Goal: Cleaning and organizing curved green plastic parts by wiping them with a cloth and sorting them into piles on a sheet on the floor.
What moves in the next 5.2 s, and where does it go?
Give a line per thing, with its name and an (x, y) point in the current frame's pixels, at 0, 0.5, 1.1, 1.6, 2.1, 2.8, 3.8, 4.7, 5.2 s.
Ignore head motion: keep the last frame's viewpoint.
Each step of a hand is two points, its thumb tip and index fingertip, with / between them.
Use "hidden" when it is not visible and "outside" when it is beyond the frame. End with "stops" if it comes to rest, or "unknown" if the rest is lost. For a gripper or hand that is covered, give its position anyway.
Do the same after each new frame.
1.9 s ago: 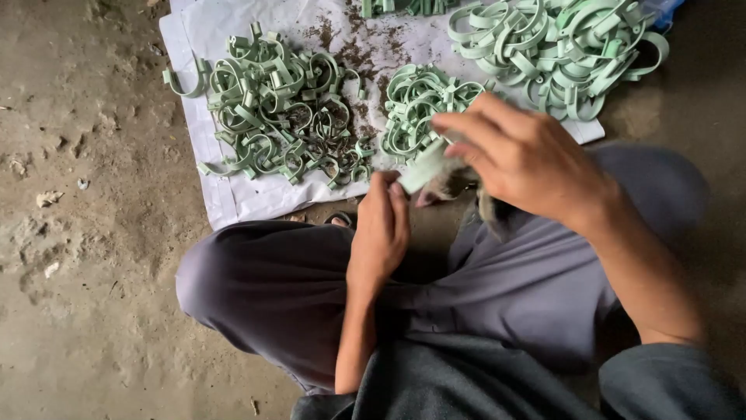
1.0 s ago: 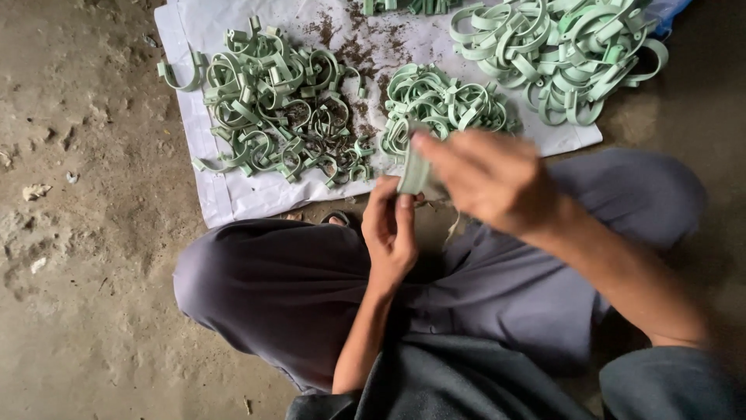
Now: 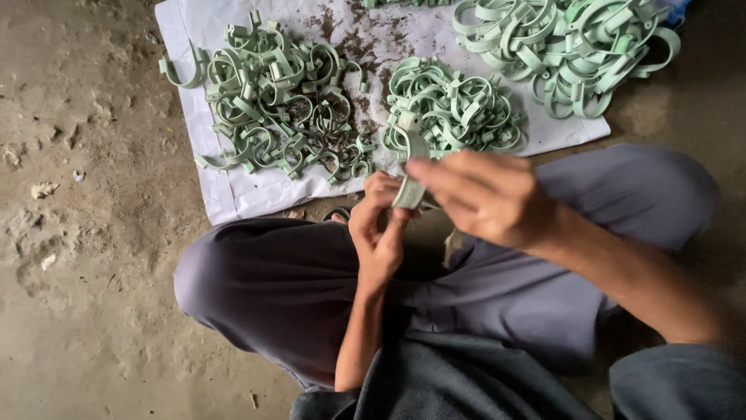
curved green plastic clamp: (414, 169) (417, 188) (416, 172) (407, 161) (392, 171) (380, 185) (377, 184) (397, 182) (402, 186)
dirty grey-brown cloth: (449, 210) (451, 210) (461, 184) (434, 216) (463, 181) (447, 203) (451, 208) (446, 213) (436, 206)
left hand: (407, 206)/(416, 206) (401, 225)/(412, 220) (400, 206)/(420, 197) (393, 206)/(408, 203) (415, 201)/(411, 193) (418, 203)/(415, 197) (368, 215)/(378, 214) (382, 222)/(404, 224) (404, 212)/(418, 211)
right hand: (436, 180)/(412, 172) (443, 188)/(429, 185) (433, 149)/(412, 144) (426, 186)/(407, 184) (488, 133)/(471, 116) (436, 148)/(416, 135) (472, 161)/(452, 148) (458, 137)/(430, 137) (426, 183)/(399, 175)

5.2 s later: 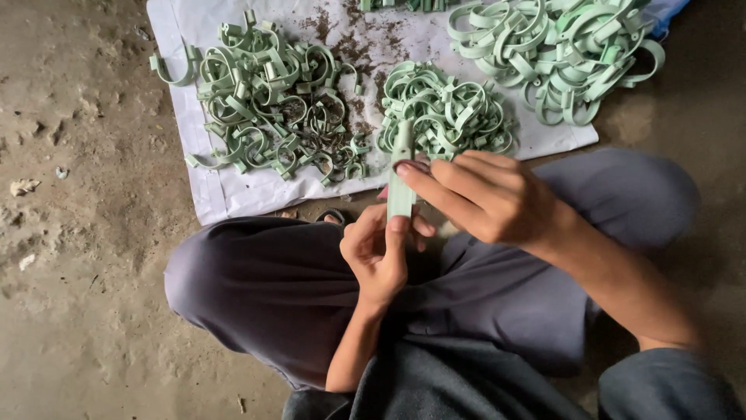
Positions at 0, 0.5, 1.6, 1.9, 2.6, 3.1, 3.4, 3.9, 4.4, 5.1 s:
curved green plastic clamp: (402, 187) (380, 183) (388, 198) (404, 200) (387, 206) (393, 216) (401, 219) (428, 199) (435, 223) (383, 181)
dirty grey-brown cloth: (437, 208) (468, 178) (440, 189) (450, 215) (477, 207) (465, 187) (444, 191) (481, 177) (489, 201) (456, 169)
left hand: (404, 213)/(418, 212) (352, 218)/(373, 228) (373, 232)/(391, 238) (391, 248)/(406, 235) (376, 216)/(398, 217) (388, 242)/(407, 240) (403, 235)/(422, 247) (423, 226)/(416, 235) (384, 227)/(427, 213) (367, 204)/(377, 220)
right hand: (428, 184)/(400, 176) (467, 137)/(455, 127) (438, 223)/(410, 212) (474, 205)/(448, 189) (464, 165)/(443, 157) (439, 189)/(457, 160) (445, 175)/(432, 177) (466, 173)/(431, 138) (447, 235)/(424, 190) (483, 178)/(467, 158)

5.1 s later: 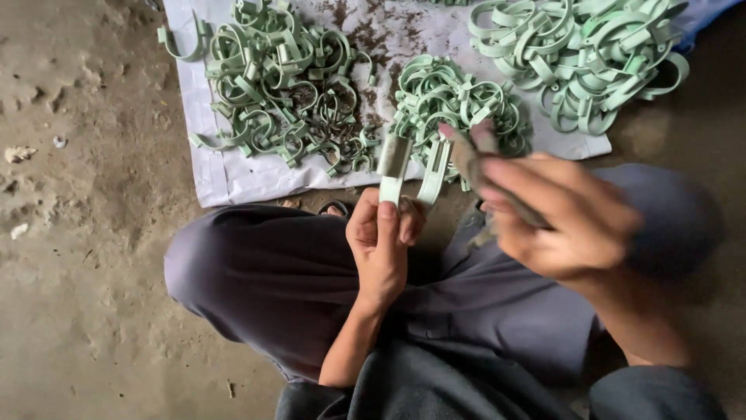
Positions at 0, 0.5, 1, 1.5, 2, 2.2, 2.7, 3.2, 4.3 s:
curved green plastic clamp: (404, 181) (398, 190) (397, 189) (416, 199) (406, 194) (402, 190) (408, 187) (403, 183) (377, 173)
dirty grey-brown cloth: (484, 175) (446, 197) (437, 199) (447, 213) (442, 205) (432, 202) (438, 212) (460, 204) (466, 208)
left hand: (387, 203)/(394, 220) (381, 209)/(404, 224) (381, 206)/(406, 223) (397, 207)/(423, 224) (385, 204)/(413, 227) (385, 205)/(410, 223) (396, 208)/(417, 223) (408, 222)/(419, 218) (415, 195)/(406, 192)
right hand: (511, 187)/(497, 165) (430, 168)/(428, 153) (421, 181)/(416, 175) (441, 170)/(427, 167) (429, 172)/(422, 161) (430, 190)/(420, 180) (434, 180)/(428, 173) (444, 173)/(439, 171) (435, 167)/(428, 164)

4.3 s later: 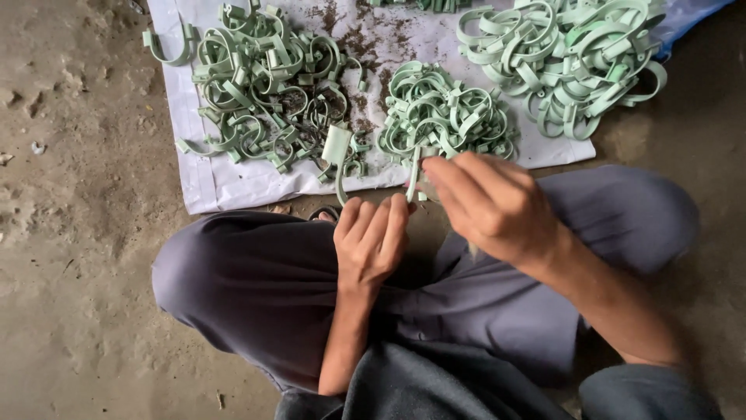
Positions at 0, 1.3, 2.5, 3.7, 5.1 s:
curved green plastic clamp: (371, 181) (446, 186) (426, 173) (430, 195) (410, 160)
dirty grey-brown cloth: (460, 216) (456, 195) (460, 213) (458, 179) (470, 188)
left hand: (409, 203)/(400, 200) (429, 243)/(447, 230) (421, 225)/(424, 221) (415, 216)/(430, 232) (387, 198)/(406, 206)
right hand: (430, 175)/(422, 172) (463, 166)/(463, 168) (438, 163)/(429, 160) (460, 153)/(443, 142) (457, 175)/(447, 152)

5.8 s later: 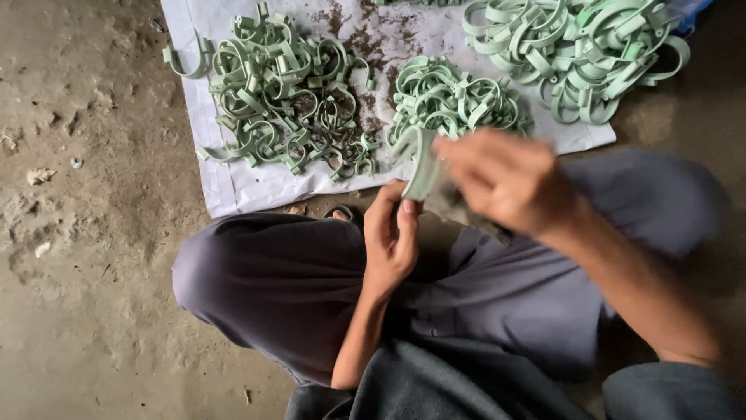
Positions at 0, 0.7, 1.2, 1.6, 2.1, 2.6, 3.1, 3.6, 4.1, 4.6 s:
curved green plastic clamp: (420, 166) (407, 175) (414, 175) (414, 185) (408, 192) (421, 197) (417, 203) (427, 207) (452, 224) (439, 223)
dirty grey-brown cloth: (457, 204) (445, 186) (467, 182) (472, 184) (468, 185) (467, 165) (485, 170) (458, 174) (522, 177) (471, 214)
left hand: (403, 203)/(421, 205) (401, 197)/(419, 194) (408, 217)/(422, 217) (396, 225)/(416, 227) (381, 232)/(401, 242) (427, 246)/(429, 241) (422, 240)/(421, 242) (433, 231)/(431, 231) (444, 232)/(448, 236) (439, 245)/(445, 194)
right hand: (444, 165)/(433, 161) (425, 183)/(423, 162) (436, 163)/(426, 162) (454, 168)/(447, 169) (449, 174)/(444, 170) (452, 189)/(437, 182) (499, 153)/(489, 144) (486, 161)/(460, 164) (508, 161)/(488, 145) (443, 203)/(425, 183)

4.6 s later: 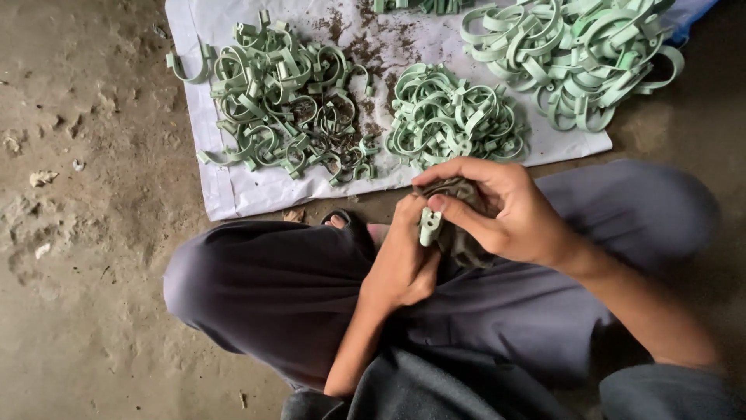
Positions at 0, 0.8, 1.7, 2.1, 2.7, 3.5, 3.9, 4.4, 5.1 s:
curved green plastic clamp: (430, 225) (388, 192) (360, 176) (398, 198) (394, 198) (421, 189) (434, 149) (426, 225) (510, 207)
dirty grey-brown cloth: (460, 216) (424, 192) (414, 196) (455, 183) (468, 173) (481, 227) (464, 221) (457, 195) (456, 197)
left hand: (431, 247)/(437, 196) (408, 244)/(417, 213) (391, 227)/(400, 206) (411, 264)/(427, 243) (409, 262)/(418, 235) (414, 236)/(430, 230) (426, 225)/(409, 229) (463, 216)/(467, 191) (457, 227)/(460, 184)
right hand: (433, 205)/(416, 185) (424, 237)/(418, 218) (429, 223)/(417, 215) (471, 161)/(464, 151) (478, 142)/(471, 139) (494, 199)/(462, 192) (491, 201)/(470, 174) (497, 216)/(465, 181) (522, 182)/(492, 164)

